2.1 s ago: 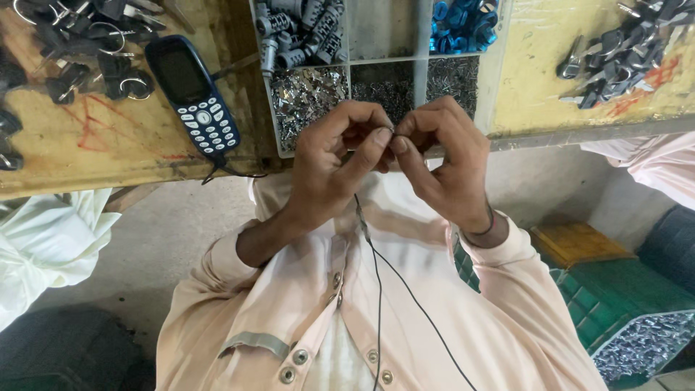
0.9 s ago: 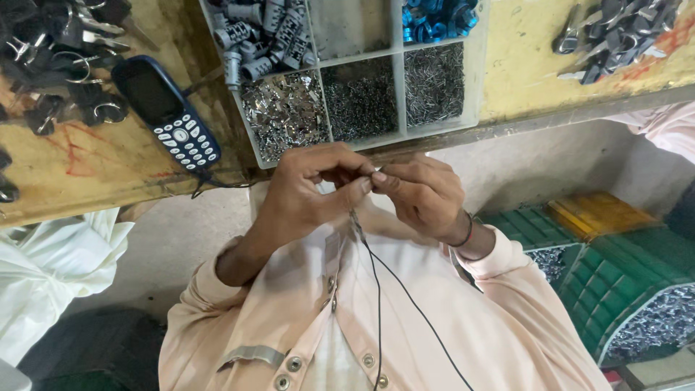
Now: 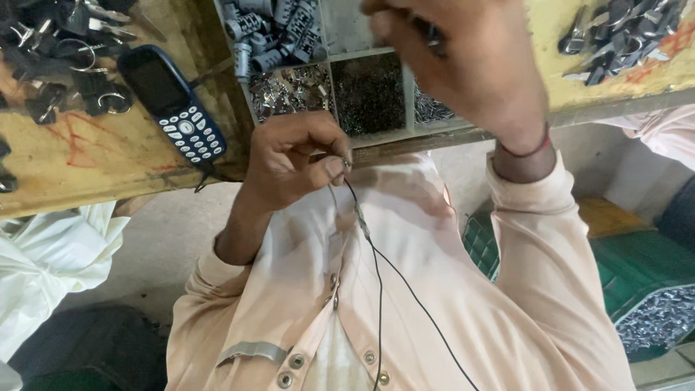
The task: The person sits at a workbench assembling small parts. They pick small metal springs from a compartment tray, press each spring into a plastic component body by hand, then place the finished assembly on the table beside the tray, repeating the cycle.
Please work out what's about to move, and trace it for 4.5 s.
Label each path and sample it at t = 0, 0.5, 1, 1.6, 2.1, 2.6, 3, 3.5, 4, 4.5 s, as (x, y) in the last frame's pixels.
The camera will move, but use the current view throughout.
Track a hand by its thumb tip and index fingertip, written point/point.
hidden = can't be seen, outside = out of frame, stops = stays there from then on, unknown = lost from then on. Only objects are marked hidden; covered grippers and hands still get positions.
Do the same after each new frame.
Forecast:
grey lock cylinder body: hidden hidden outside (376, 125) (369, 123) (368, 129) (368, 138) (371, 136) (374, 120) (379, 127)
small metal wafers with spring: (347, 165) (368, 156) (369, 149) hidden hidden hidden hidden hidden hidden hidden
left hand: (338, 159)/(339, 157) (358, 156)/(360, 149) (357, 151)/(359, 142) (360, 134)/(354, 135) (356, 128)/(348, 134) (354, 133)/(343, 137) (372, 154)/(361, 127) (373, 145)/(375, 136) (370, 134)/(366, 131) (370, 141)/(374, 138)
right hand: (398, 25)/(387, 20) (327, 28)/outside (330, 8)/outside (388, 110)/(376, 99) (393, 121)/(365, 108) (383, 117)/(374, 107) (374, 142)/(375, 114) outside outside outside

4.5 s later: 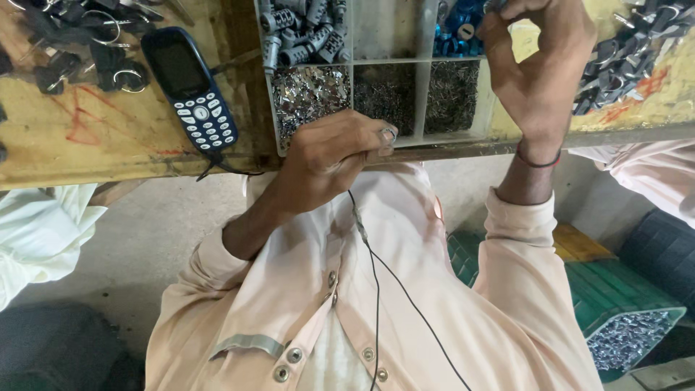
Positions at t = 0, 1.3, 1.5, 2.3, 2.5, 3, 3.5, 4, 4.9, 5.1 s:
grey lock cylinder body: (387, 136) hidden hidden hidden hidden hidden (384, 211) hidden hidden hidden
blue lock cap: (494, 5) (406, 162) (388, 148) (387, 144) (389, 151) (384, 180) (396, 206) hidden hidden hidden
black-headed key: (565, 71) (565, 71) (536, 84) (426, 135) (401, 148) hidden hidden hidden hidden hidden
left hand: (377, 148)/(382, 145) (392, 172)/(401, 148) (383, 152)/(393, 131) (377, 151)/(389, 128) (379, 156)/(387, 137) (380, 189)/(375, 172) (373, 186)/(368, 142) (318, 121)/(309, 115) (362, 142)/(368, 127) (377, 146)/(386, 130)
right hand: (500, 15)/(515, 14) (395, 165)/(407, 134) (531, 87)/(547, 66) (429, 137)/(421, 117) (412, 145)/(403, 102) (404, 175)/(389, 134) (419, 218)/(391, 176) (382, 119)/(384, 105) (395, 145)/(395, 134) (398, 147)/(399, 141)

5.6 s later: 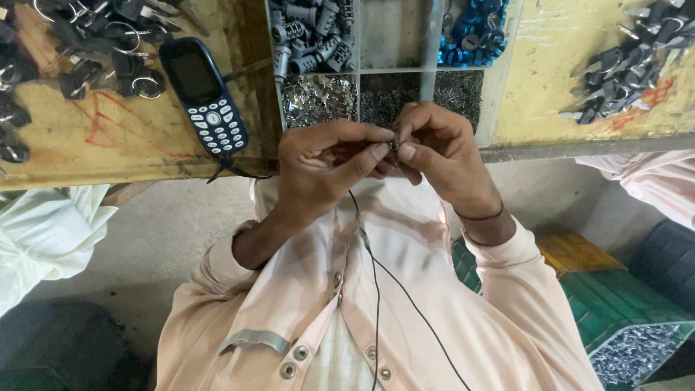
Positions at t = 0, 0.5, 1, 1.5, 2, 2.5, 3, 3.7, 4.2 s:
small metal wafers with spring: (394, 144) (394, 143) (389, 143) (391, 147) (387, 151) (383, 140) (402, 135) (412, 133) (394, 136)
left hand: (378, 149)/(385, 135) (380, 149)/(386, 131) (371, 147)/(379, 134) (381, 151)/(388, 134) (372, 158)/(385, 138) (369, 154)/(372, 138) (387, 136)/(392, 121) (389, 146)/(402, 126) (388, 147)/(389, 135)
right hand: (400, 147)/(403, 142) (400, 146)/(407, 138) (400, 145)/(397, 141) (401, 145)/(391, 144) (396, 153)/(393, 146) (398, 143)/(395, 132) (415, 137)/(419, 126) (414, 137)/(413, 135) (406, 136)/(396, 113)

